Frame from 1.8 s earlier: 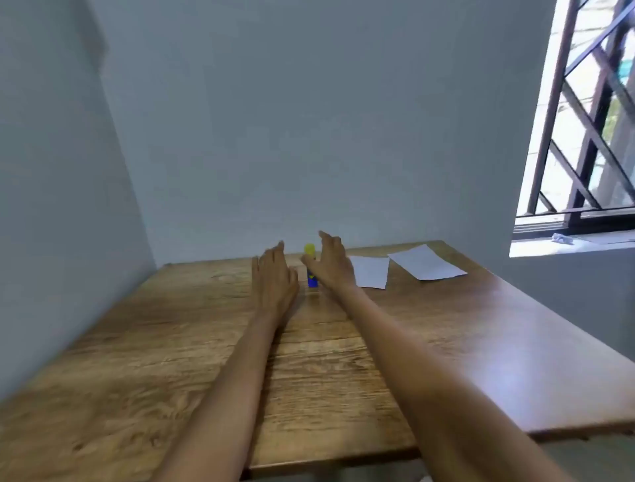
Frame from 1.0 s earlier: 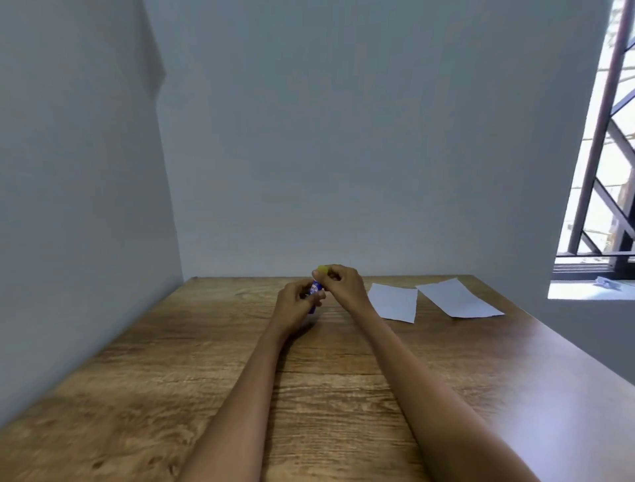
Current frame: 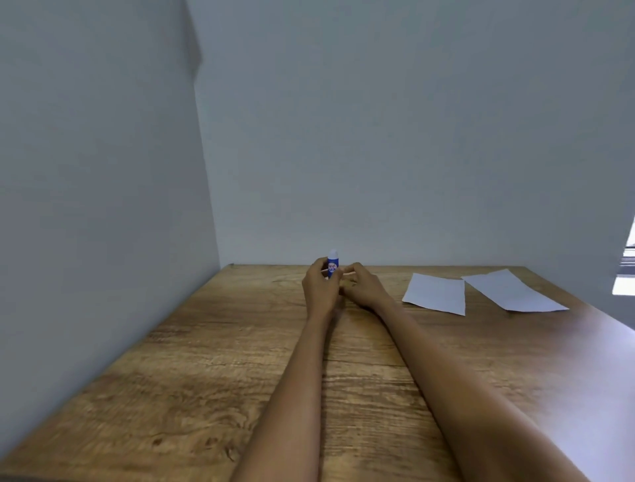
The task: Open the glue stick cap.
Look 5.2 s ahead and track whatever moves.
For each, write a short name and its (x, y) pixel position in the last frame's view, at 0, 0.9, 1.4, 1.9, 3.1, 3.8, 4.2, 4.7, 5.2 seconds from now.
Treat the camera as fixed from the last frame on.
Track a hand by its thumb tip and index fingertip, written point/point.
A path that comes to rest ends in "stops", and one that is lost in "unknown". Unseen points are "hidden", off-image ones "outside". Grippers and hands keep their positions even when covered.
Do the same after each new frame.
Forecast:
blue glue stick: (332, 272) (352, 248) (333, 247) (345, 248) (336, 251) (348, 248) (343, 248) (337, 251) (350, 252)
left hand: (340, 267)/(335, 262) (359, 242)/(357, 238) (339, 239)/(335, 239) (351, 244)/(349, 238) (342, 246)/(339, 239) (353, 243)/(350, 235) (347, 243)/(344, 235) (342, 244)/(339, 238) (355, 247)/(353, 236)
right hand: (335, 286)/(343, 272) (362, 249)/(340, 262) (348, 253)/(331, 260) (358, 246)/(344, 267) (347, 256)/(329, 261) (363, 245)/(352, 272) (357, 247)/(348, 275) (350, 252)/(332, 264) (358, 252)/(353, 277)

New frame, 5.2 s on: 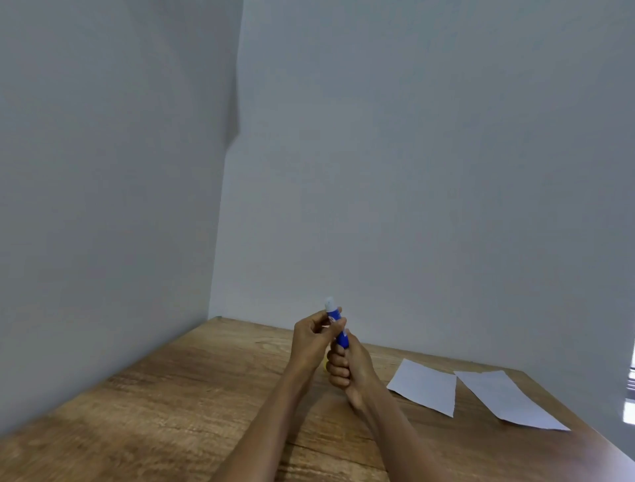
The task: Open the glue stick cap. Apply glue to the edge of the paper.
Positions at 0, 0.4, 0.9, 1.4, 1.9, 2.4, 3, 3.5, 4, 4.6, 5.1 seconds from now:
blue glue stick: (337, 324) (334, 326) (301, 354) (305, 360) (306, 362) (306, 362) (306, 362) (306, 362) (306, 361) (326, 367) (311, 373)
small white paper sheet: (425, 387) (425, 387) (425, 387) (425, 387) (425, 387) (432, 382) (380, 421) (349, 444) (339, 445) stops
left hand: (343, 319)/(343, 308) (340, 321)/(340, 313) (310, 349)/(297, 324) (323, 365)/(280, 327) (389, 374)/(381, 367) (409, 376)/(396, 367) (352, 420)/(337, 423) (301, 414)/(302, 411) (301, 408)/(302, 406) (288, 402)/(298, 401) (292, 409)/(301, 405)
right hand: (346, 325)/(337, 351) (344, 326)/(327, 350) (312, 371)/(302, 366) (314, 384)/(311, 358) (449, 397)/(449, 385) (453, 389)/(459, 377) (409, 420)/(409, 419) (369, 403)/(368, 406) (298, 365)/(304, 362) (321, 348)/(328, 366) (302, 357)/(317, 371)

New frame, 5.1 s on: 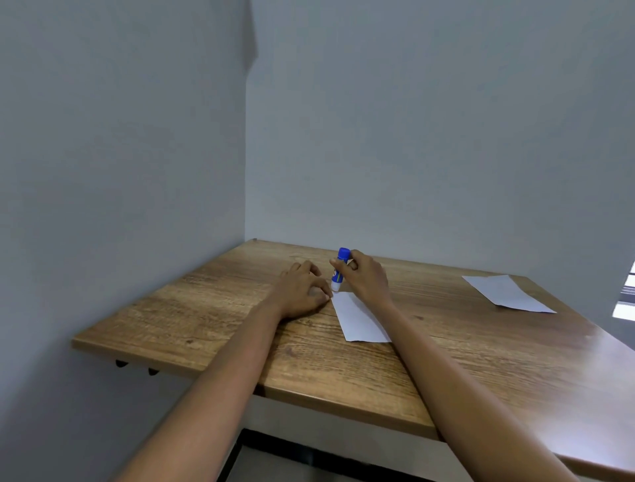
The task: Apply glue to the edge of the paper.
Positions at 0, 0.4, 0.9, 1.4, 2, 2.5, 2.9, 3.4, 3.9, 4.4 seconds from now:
blue glue stick: (340, 269) (348, 272) (388, 274) (388, 269) (379, 273) (396, 285) (423, 291) (431, 277) (410, 276) (419, 284)
small white paper sheet: (363, 317) (365, 317) (370, 317) (371, 317) (374, 317) (378, 315) (373, 315) (381, 310) stops
left hand: (326, 295)/(333, 293) (337, 301)/(332, 295) (338, 301)/(332, 296) (363, 297)/(365, 285) (366, 304)/(363, 293) (362, 302)/(349, 290) (360, 297)/(339, 276) (393, 307)/(397, 305) (398, 305)/(395, 298) (395, 304)/(390, 297)
right hand: (332, 258)/(345, 269) (339, 260)/(354, 274) (385, 257)/(392, 275) (387, 260)/(393, 255) (377, 264)/(385, 259) (391, 277)/(399, 270) (422, 281)/(427, 275) (429, 267)/(437, 262) (405, 266)/(413, 263) (416, 274)/(422, 269)

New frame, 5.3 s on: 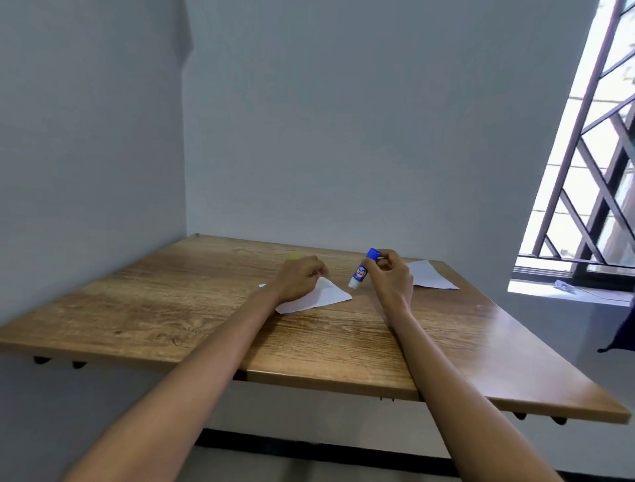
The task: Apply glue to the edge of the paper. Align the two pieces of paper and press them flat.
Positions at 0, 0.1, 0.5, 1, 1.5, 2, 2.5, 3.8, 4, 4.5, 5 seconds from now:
blue glue stick: (363, 268) (364, 267) (365, 258) (350, 263) (357, 269) (377, 279) (369, 240) (253, 245) stops
small white paper sheet: (309, 295) (307, 295) (341, 298) (343, 300) (343, 297) (335, 294) (334, 299) (329, 298) stops
left hand: (312, 275)/(325, 276) (306, 287)/(323, 290) (344, 290)/(343, 284) (340, 290)/(342, 283) (335, 288)/(333, 280) (328, 285)/(324, 280) (329, 282)/(332, 277) (241, 234)/(248, 236) (251, 243)/(259, 247) (413, 261)/(407, 258) (416, 272)/(411, 269)
right hand: (365, 259)/(371, 256) (364, 257)/(372, 254) (364, 250)/(373, 247) (348, 254)/(356, 250) (354, 261)/(360, 258) (377, 269)/(380, 266) (370, 248)/(374, 252) (262, 258)/(273, 242) (306, 253)/(306, 243) (453, 281)/(461, 275) (450, 281)/(453, 276)

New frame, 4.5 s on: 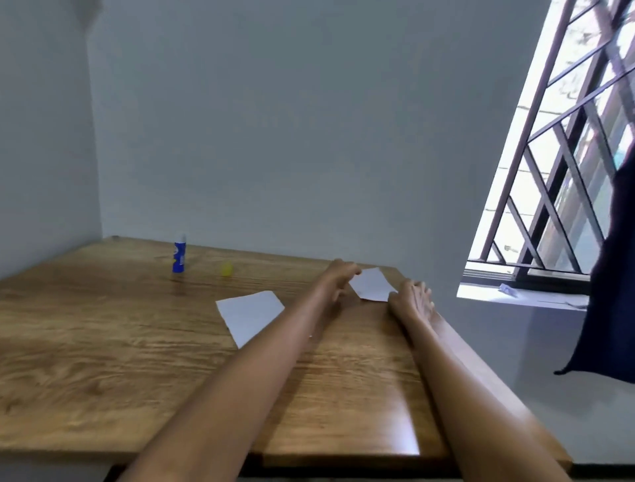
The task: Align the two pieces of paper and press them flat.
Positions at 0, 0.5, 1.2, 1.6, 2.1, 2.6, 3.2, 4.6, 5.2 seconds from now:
small white paper sheet: (254, 316) (254, 316) (254, 316) (254, 316) (265, 324) (265, 320) (241, 267) (233, 273) (239, 259)
white paper sheet: (373, 285) (372, 283) (299, 262) (265, 267) (267, 269) (267, 267) (306, 239) (237, 253) (288, 242)
left hand: (358, 274)/(354, 270) (364, 284)/(359, 279) (244, 273)/(232, 284) (213, 295)/(212, 286) (231, 304)/(221, 294) (236, 295)/(233, 288) (209, 256)/(213, 243) (207, 233)/(206, 233) (214, 228)/(220, 233)
right hand: (402, 294)/(410, 286) (399, 293)/(403, 287) (317, 275)/(314, 280) (278, 281)/(272, 284) (281, 280)/(272, 282) (284, 278)/(274, 281) (317, 253)/(310, 254) (269, 243)/(272, 241) (307, 235)/(298, 231)

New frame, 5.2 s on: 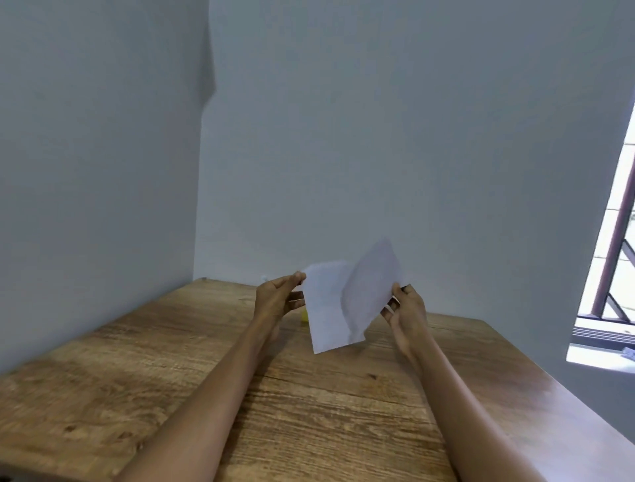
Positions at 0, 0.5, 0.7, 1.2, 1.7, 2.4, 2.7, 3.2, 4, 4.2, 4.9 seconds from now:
small white paper sheet: (330, 306) (332, 320) (332, 320) (341, 322) (345, 322) (344, 323) (339, 323) (338, 321) (346, 296) (347, 292) (341, 341)
white paper sheet: (370, 289) (349, 312) (348, 309) (344, 321) (346, 321) (343, 322) (339, 322) (337, 321) (346, 296) (347, 292) (341, 341)
left hand: (302, 274)/(307, 278) (307, 295)/(296, 287) (310, 293)/(299, 285) (311, 291)/(301, 282) (315, 295)/(309, 284) (316, 289)/(311, 282) (312, 297)/(309, 284) (311, 292)/(304, 275) (325, 310)/(320, 317) (326, 308)/(321, 315) (331, 299)/(334, 298)
right hand: (392, 283)/(383, 277) (374, 281)/(372, 280) (376, 279)/(374, 279) (367, 285)/(366, 286) (370, 286)/(368, 288) (367, 285)/(366, 289) (363, 286)/(362, 290) (359, 295)/(356, 306) (354, 301)/(355, 307) (356, 296)/(358, 306) (349, 287)/(349, 287)

